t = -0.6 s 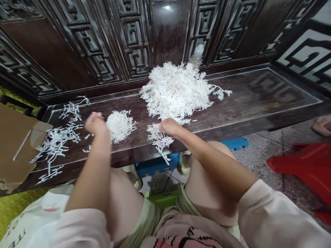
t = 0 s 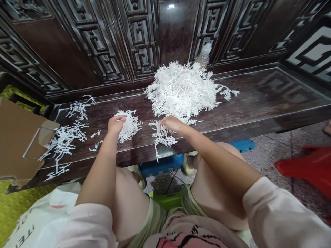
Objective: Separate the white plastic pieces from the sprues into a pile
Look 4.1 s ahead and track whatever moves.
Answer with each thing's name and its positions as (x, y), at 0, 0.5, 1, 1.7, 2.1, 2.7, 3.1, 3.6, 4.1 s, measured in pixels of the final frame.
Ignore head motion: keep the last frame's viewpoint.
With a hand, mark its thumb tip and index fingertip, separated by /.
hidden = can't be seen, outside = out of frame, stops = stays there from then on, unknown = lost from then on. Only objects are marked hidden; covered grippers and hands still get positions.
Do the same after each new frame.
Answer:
white plastic branched sprue: (162, 136) (163, 137) (162, 136) (159, 136) (159, 134) (161, 136) (162, 137) (161, 135) (173, 129)
left hand: (126, 119)/(127, 117) (123, 119)/(122, 116) (130, 121)/(128, 118) (150, 118)/(150, 116) (153, 118)/(151, 115) (152, 116)/(156, 123) (157, 119)/(157, 126) (158, 117)/(157, 125) (146, 116)/(147, 121)
right hand: (161, 124)/(160, 129) (160, 126)/(159, 130) (156, 123)/(156, 128) (154, 123)/(159, 128) (159, 118)/(161, 121) (158, 119)/(159, 123) (158, 121)/(159, 123) (160, 117)/(160, 122) (168, 110)/(166, 114)

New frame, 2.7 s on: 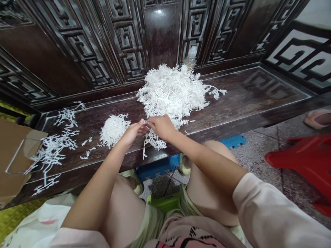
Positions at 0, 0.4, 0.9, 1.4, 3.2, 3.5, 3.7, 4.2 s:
white plastic branched sprue: (154, 139) (154, 140) (153, 138) (165, 131) (153, 141) (165, 126) (159, 134) (149, 139)
left hand: (143, 119)/(148, 126) (148, 122)/(149, 129) (148, 120)/(149, 128) (137, 120)/(139, 125) (145, 123)/(146, 130) (102, 120)/(108, 124) (113, 128)/(113, 129) (119, 129)/(117, 129)
right hand: (149, 122)/(151, 125) (150, 124)/(151, 126) (151, 120)/(151, 125) (159, 112)/(157, 117) (151, 123)/(152, 126) (169, 110)/(169, 112) (153, 118)/(154, 120) (147, 125)/(148, 127)

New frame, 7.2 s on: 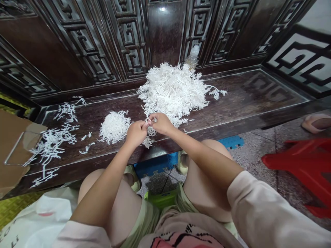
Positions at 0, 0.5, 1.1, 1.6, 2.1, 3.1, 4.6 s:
white plastic branched sprue: (149, 134) (148, 131) (151, 130) (146, 132) (147, 130) (146, 131) (163, 120)
left hand: (147, 123)/(146, 132) (149, 123)/(145, 132) (117, 123)/(118, 127) (113, 121)/(112, 124) (116, 118)/(112, 115) (149, 124)/(148, 125) (153, 124)/(152, 127)
right hand: (150, 122)/(150, 124) (151, 124)/(149, 126) (153, 121)/(155, 122) (150, 122)/(152, 125) (149, 120)/(151, 123) (149, 118)/(150, 120) (165, 110)/(166, 109)

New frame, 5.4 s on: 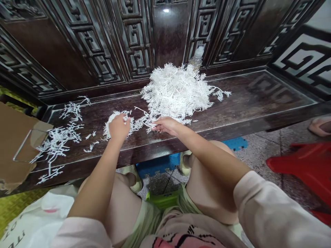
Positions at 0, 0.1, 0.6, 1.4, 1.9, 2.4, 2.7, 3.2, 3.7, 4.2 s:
white plastic branched sprue: (146, 122) (148, 122) (148, 121) (151, 119) (159, 116) (145, 124) (147, 124) (152, 120) (152, 121) (154, 127)
left hand: (130, 119)/(127, 117) (144, 119)/(146, 120) (156, 127)/(153, 126) (158, 129)/(160, 131) (177, 143)/(178, 145) (120, 111)/(116, 114) (120, 121)/(118, 119) unknown
right hand: (151, 123)/(156, 122) (151, 123)/(155, 123) (152, 123)/(155, 123) (156, 119)/(158, 118) (164, 112)/(166, 111) (154, 120)/(156, 122) (158, 118)/(159, 118) (159, 111)/(160, 113) (155, 115)/(155, 116) (151, 119)/(153, 122)

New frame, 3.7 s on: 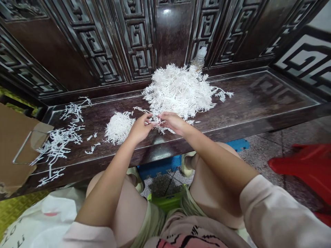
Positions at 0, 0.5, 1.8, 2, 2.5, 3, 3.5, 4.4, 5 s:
white plastic branched sprue: (156, 122) (158, 128) (162, 126) (163, 126) (165, 126) (161, 124) stops
left hand: (156, 123)/(154, 118) (158, 124)/(156, 129) (158, 124)/(160, 126) (160, 125)/(161, 128) (162, 126)/(163, 130) (178, 136)/(179, 142) (122, 125)/(118, 126) unknown
right hand: (159, 116)/(159, 117) (155, 120)/(156, 123) (157, 117)/(161, 118) (157, 118)/(161, 119) (161, 119)/(164, 119) (167, 116)/(168, 116) (161, 117)/(162, 117) (166, 105)/(165, 108) (167, 102)/(169, 100)

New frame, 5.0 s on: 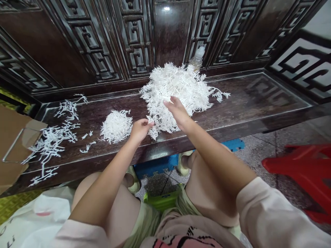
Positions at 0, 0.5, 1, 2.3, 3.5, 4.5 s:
white plastic branched sprue: (158, 124) (153, 129) (150, 132) (157, 131) (156, 133) (158, 136)
left hand: (156, 122)/(152, 124) (154, 122)/(152, 121) (149, 121)/(147, 118) (151, 120)/(149, 126) (131, 123)/(123, 119) (152, 126)/(150, 132)
right hand: (164, 101)/(166, 99) (151, 118)/(151, 118) (148, 120)/(151, 124) (152, 118)/(154, 123) (151, 125)/(151, 128) (154, 124)/(154, 127)

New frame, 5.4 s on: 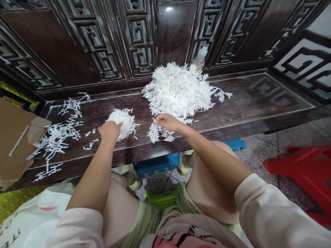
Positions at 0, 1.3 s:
left hand: (125, 122)/(116, 129) (153, 122)/(153, 126)

